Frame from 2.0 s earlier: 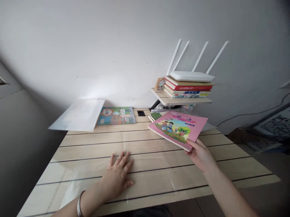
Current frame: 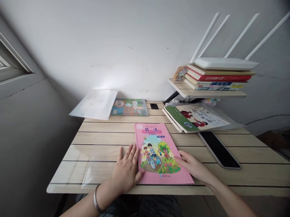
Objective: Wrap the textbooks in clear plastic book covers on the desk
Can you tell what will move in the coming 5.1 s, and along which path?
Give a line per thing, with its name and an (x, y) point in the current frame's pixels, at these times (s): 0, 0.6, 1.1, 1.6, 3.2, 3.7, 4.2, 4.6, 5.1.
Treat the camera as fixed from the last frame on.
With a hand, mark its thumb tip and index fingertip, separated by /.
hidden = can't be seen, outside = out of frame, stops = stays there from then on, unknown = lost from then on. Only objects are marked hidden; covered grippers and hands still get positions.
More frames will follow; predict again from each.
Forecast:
pink English textbook: (159, 151) (159, 150) (159, 151) (158, 151) (160, 165) (162, 168) stops
clear plastic book cover: (109, 163) (109, 163) (109, 163) (109, 163) (119, 166) (123, 156) (127, 148) stops
stack of translucent plastic covers: (96, 104) (96, 104) (96, 104) (96, 104) hidden (200, 118) (200, 116) stops
left hand: (144, 170)/(140, 149) (108, 130)/(108, 130) (157, 191)/(151, 161) (155, 188)/(150, 161) (144, 194)/(148, 173) (137, 195)/(149, 174) (133, 186)/(146, 168) (132, 184)/(145, 169) (141, 200)/(144, 170)
right hand: (172, 158)/(172, 159) (173, 158)/(182, 161) (173, 159)/(181, 160) (148, 129)/(148, 125) unknown

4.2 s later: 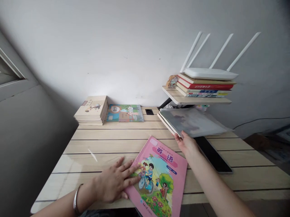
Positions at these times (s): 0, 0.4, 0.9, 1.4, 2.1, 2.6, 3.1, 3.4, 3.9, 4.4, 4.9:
pink English textbook: (158, 175) (158, 175) (157, 177) (153, 173) (144, 162) (145, 163) (145, 162) (146, 163) (145, 159) stops
clear plastic book cover: (122, 157) (123, 157) (123, 156) (131, 143) (136, 132) (138, 132) (138, 132) (138, 132) (135, 125) (134, 123) (135, 122)
left hand: (129, 198)/(142, 178) (128, 197)/(141, 179) (137, 214)/(140, 179) (127, 194)/(135, 166) (122, 166)/(129, 155) (124, 192)/(134, 174) (127, 173)/(130, 175) (124, 161)/(123, 159) (115, 128)/(110, 126) (120, 126)/(117, 123) (118, 126)/(117, 127)
right hand: (180, 131)/(181, 131) (168, 137)/(168, 138) (129, 128)/(134, 129) (140, 121)/(142, 121) (154, 130)/(153, 125) (173, 194)/(161, 174) (172, 178)/(163, 168) (171, 155)/(170, 156) (155, 127)/(157, 126) (156, 128)/(159, 126) (159, 127)/(163, 123)

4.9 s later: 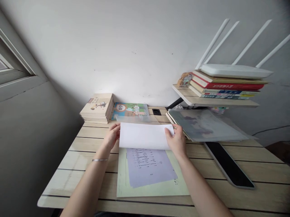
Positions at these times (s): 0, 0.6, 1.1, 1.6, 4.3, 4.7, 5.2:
lavender paper sheet with writing: (150, 166) (150, 166) (150, 166) (149, 166) (230, 118) (233, 124) (233, 124)
left hand: (123, 125)/(122, 126) (120, 129)/(116, 123) (126, 137)/(122, 140) (124, 132)/(119, 137) (125, 134)/(121, 138) (126, 135)/(122, 138) (122, 133)/(115, 124)
right hand: (166, 129)/(171, 125) (166, 144)/(163, 140) (172, 138)/(169, 135) (156, 155)/(152, 146) (237, 118)/(241, 117) (157, 129)/(156, 122) (131, 147)/(131, 140)

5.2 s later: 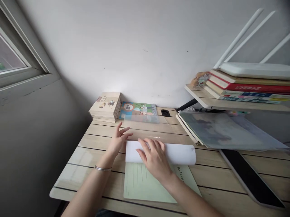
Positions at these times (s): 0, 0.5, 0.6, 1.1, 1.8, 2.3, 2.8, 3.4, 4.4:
pink English textbook: (158, 170) (157, 168) (157, 169) (156, 164) (158, 163) (161, 163) stops
clear plastic book cover: (150, 130) (148, 129) (148, 129) (147, 127) (151, 123) (149, 118) (150, 122) (158, 119) (153, 120)
left hand: (130, 132)/(122, 123) (130, 134)/(125, 129) (129, 135)/(125, 129) (127, 140)/(126, 132) (130, 131)/(128, 127) (130, 130)/(128, 126) (130, 129)/(127, 126) (129, 131)/(129, 128) (129, 130)/(128, 135)
right hand: (140, 148)/(139, 140) (134, 158)/(134, 144) (135, 155)/(134, 141) (130, 148)/(131, 137) (131, 147)/(130, 135) (178, 126)/(178, 125) (178, 129)/(174, 129) (185, 132)/(190, 124) (187, 130)/(193, 138)

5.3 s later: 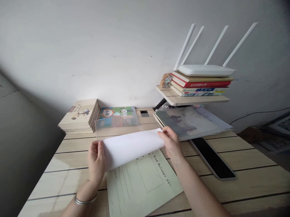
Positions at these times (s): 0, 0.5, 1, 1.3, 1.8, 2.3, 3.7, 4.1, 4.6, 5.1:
pink English textbook: (139, 170) (139, 170) (139, 171) (140, 172) (140, 173) (140, 176) (141, 180) stops
clear plastic book cover: (127, 126) (127, 126) (128, 124) (129, 124) (130, 125) (130, 133) (131, 153) stops
left hand: (101, 141)/(102, 146) (101, 142)/(102, 145) (101, 142)/(102, 147) (102, 142)/(103, 147) (102, 143)/(102, 146) (104, 147)/(104, 147) (135, 178)/(136, 174) (135, 176)/(135, 165) (135, 176)/(134, 162) (136, 175)/(134, 160)
right hand: (158, 132)/(164, 136) (158, 131)/(164, 135) (158, 130)/(163, 138) (158, 130)/(161, 138) (158, 132)/(162, 137) (153, 136)/(158, 139) (151, 179)/(143, 172) (150, 177)/(143, 171) (150, 176)/(142, 171) (151, 176)/(146, 166)

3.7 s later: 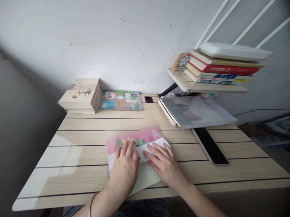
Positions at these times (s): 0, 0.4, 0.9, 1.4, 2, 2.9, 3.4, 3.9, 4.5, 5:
clear plastic book cover: (132, 136) (132, 135) (132, 135) (132, 134) (133, 134) (132, 132) (132, 132) (132, 131) (128, 134) (132, 127)
left hand: (135, 157)/(136, 153) (135, 155)/(136, 146) (135, 155)/(135, 144) (136, 155)/(135, 142) (144, 149)/(141, 136) (153, 142)/(155, 131) (154, 139)/(157, 129) (154, 137)/(157, 128) (150, 139)/(150, 129) (112, 145)/(102, 137)
right hand: (150, 159)/(143, 153) (150, 157)/(143, 152) (150, 156)/(142, 152) (151, 156)/(147, 148) (153, 155)/(149, 149) (156, 155)/(152, 152) (156, 155)/(153, 154) (157, 155)/(153, 153) (154, 137)/(154, 135) (158, 130)/(159, 130)

